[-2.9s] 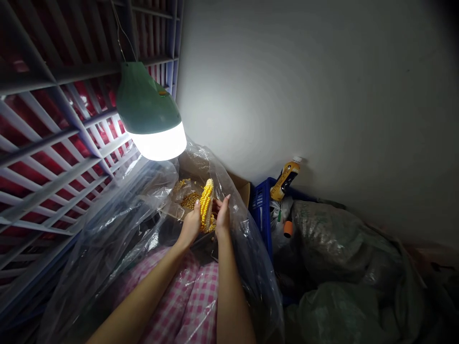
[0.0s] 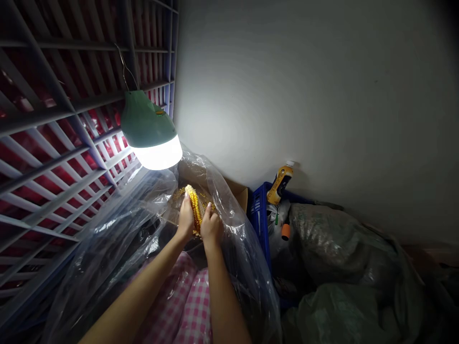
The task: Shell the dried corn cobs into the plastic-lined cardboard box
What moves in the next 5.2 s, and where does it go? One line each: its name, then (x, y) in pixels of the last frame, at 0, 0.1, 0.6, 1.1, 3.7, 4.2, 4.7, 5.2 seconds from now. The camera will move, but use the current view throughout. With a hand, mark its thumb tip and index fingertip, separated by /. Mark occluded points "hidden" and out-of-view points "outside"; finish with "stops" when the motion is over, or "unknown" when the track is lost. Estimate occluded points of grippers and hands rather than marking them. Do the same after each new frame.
dried yellow corn cob: (195, 209) (195, 207) (199, 204) (196, 211) (199, 192) stops
right hand: (209, 203)/(202, 216) (210, 203)/(202, 216) (211, 203)/(202, 217) (214, 205)/(200, 213) (210, 203)/(207, 201) (205, 203)/(203, 203) (206, 201)/(202, 200) (203, 204)/(199, 201)

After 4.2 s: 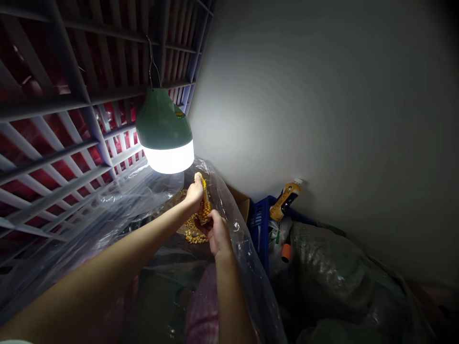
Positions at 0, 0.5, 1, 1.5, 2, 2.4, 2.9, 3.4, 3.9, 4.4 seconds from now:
left hand: (200, 173)/(205, 186) (198, 172)/(207, 184) (208, 176)/(212, 191) (201, 174)/(209, 184) (205, 174)/(211, 186) (205, 174)/(212, 185) (205, 175)/(213, 185) (210, 172)/(217, 185) unknown

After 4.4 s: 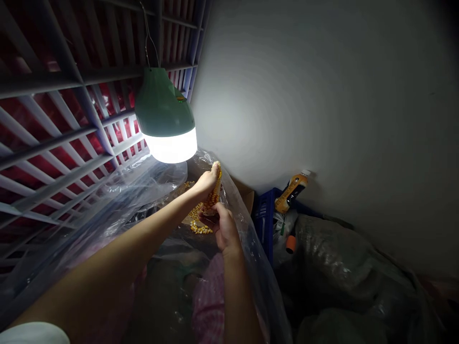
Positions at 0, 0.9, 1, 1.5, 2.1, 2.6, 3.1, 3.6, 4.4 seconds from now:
right hand: (213, 206)/(209, 206) (211, 206)/(209, 206) (212, 208)/(210, 206) (215, 204)/(210, 203) (216, 207)/(211, 206) (214, 204)/(210, 203) (217, 201)/(211, 200) (220, 199)/(214, 197) (217, 204)/(214, 203)

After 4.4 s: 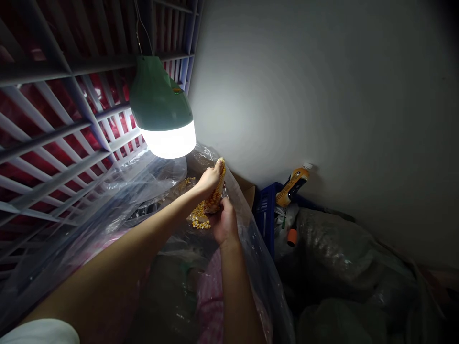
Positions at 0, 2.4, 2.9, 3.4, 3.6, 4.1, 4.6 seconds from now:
left hand: (222, 158)/(226, 176) (228, 163)/(228, 183) (226, 160)/(228, 178) (217, 156)/(225, 173) (219, 156)/(226, 175) (218, 158)/(222, 177) (207, 162)/(215, 180)
right hand: (218, 199)/(215, 198) (217, 198)/(208, 204) (228, 190)/(217, 186) (225, 189)/(216, 194) (218, 192)/(211, 196) (224, 192)/(211, 194) (222, 191)/(209, 203)

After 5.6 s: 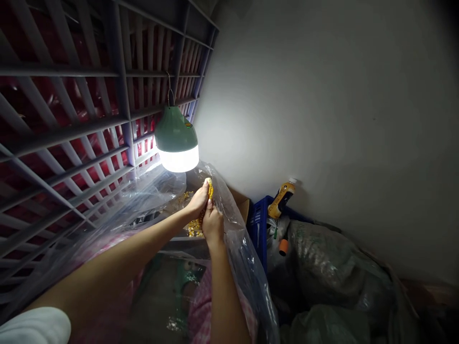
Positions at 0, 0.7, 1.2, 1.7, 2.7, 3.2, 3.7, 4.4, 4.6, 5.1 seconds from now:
dried yellow corn cob: (209, 197) (207, 195) (209, 199) (209, 202) (210, 206) (213, 206) (213, 210) (215, 213) stops
left hand: (210, 179)/(214, 193) (209, 178)/(214, 189) (221, 190)/(216, 192) (220, 181)/(218, 190) (217, 180)/(222, 193) (221, 183)/(226, 199) (220, 183)/(227, 198) (225, 189)/(233, 200) (224, 185)/(234, 197) (226, 185)/(234, 198)
right hand: (211, 201)/(205, 207) (210, 196)/(205, 198) (211, 199)/(208, 201) (220, 197)/(213, 197) (224, 198)/(212, 203) (220, 196)/(211, 203) (229, 199)/(215, 205) (232, 200)/(223, 199) (237, 198)/(222, 194) (234, 196)/(220, 195)

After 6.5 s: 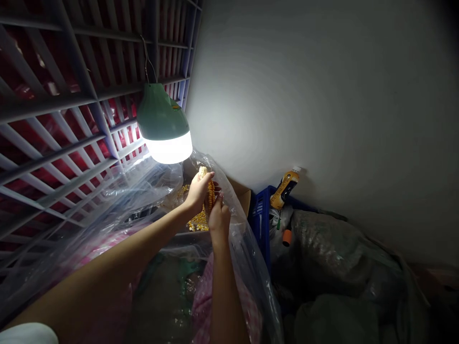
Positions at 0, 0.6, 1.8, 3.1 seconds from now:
dried yellow corn cob: (208, 195) (205, 202) (205, 208) (206, 194)
left hand: (216, 173)/(210, 177) (214, 176)/(210, 183) (218, 186)/(219, 190) (204, 169)/(202, 173)

